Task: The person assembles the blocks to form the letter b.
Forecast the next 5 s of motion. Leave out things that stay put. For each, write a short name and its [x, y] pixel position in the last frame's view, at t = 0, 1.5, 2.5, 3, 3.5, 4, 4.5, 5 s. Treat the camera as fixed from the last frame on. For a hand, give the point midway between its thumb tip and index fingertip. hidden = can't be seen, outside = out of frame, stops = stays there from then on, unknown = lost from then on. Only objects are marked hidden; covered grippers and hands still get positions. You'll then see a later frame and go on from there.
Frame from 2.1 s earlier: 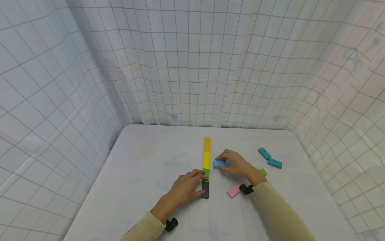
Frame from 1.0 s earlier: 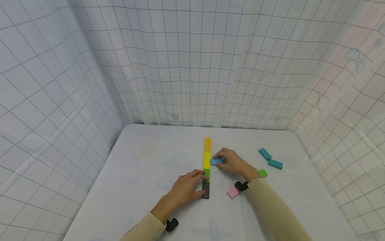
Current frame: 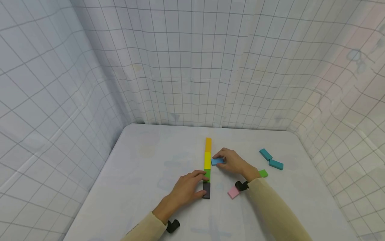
right hand: [209, 162] [220, 167] [226, 182] [226, 189] stops

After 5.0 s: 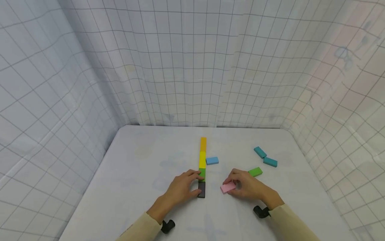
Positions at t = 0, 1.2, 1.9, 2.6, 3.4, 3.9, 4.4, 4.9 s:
pink block: [228, 187] [228, 173] [229, 165] [228, 162] stops
right hand: [219, 189] [219, 174] [220, 166] [219, 162] stops

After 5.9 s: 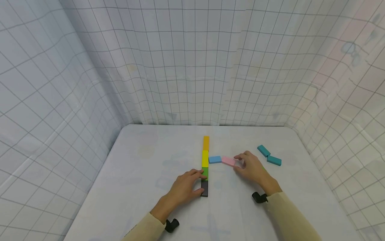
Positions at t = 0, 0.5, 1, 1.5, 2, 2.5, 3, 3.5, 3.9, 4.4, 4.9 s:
green block: [262, 170] [262, 170] [262, 170] [262, 170] [258, 171] [258, 172] [257, 172] [257, 171] [255, 172] [250, 171] [246, 172]
right hand: [228, 163] [235, 165] [243, 170] [249, 172] [249, 172] [249, 173] [249, 173] [247, 172] [245, 172] [242, 171] [237, 172]

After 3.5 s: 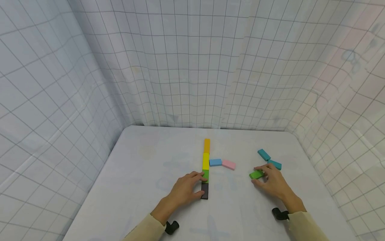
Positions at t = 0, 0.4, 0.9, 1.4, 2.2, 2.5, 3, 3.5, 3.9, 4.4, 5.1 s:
green block: [257, 174] [255, 174] [250, 174] [246, 175] [241, 176] stops
right hand: [247, 175] [246, 175] [242, 174] [237, 175] [233, 177] stops

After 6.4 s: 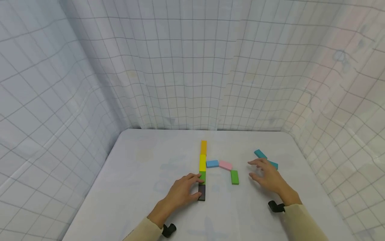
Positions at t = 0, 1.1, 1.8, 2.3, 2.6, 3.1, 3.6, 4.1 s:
teal block: [260, 155] [260, 155] [260, 155] [258, 156] [256, 157] [255, 158] stops
right hand: [243, 169] [253, 155] [254, 156] [252, 157] [250, 158] [248, 158] stops

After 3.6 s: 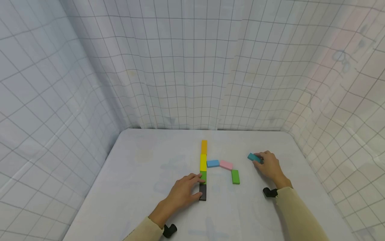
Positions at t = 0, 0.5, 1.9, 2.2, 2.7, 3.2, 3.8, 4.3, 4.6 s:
teal block: [254, 158] [254, 159] [249, 159] [248, 160] [244, 162] [241, 166] [238, 169] [235, 174] [232, 176]
right hand: [248, 159] [247, 159] [243, 160] [241, 161] [238, 164] [235, 167] [231, 170] [228, 174] [225, 177]

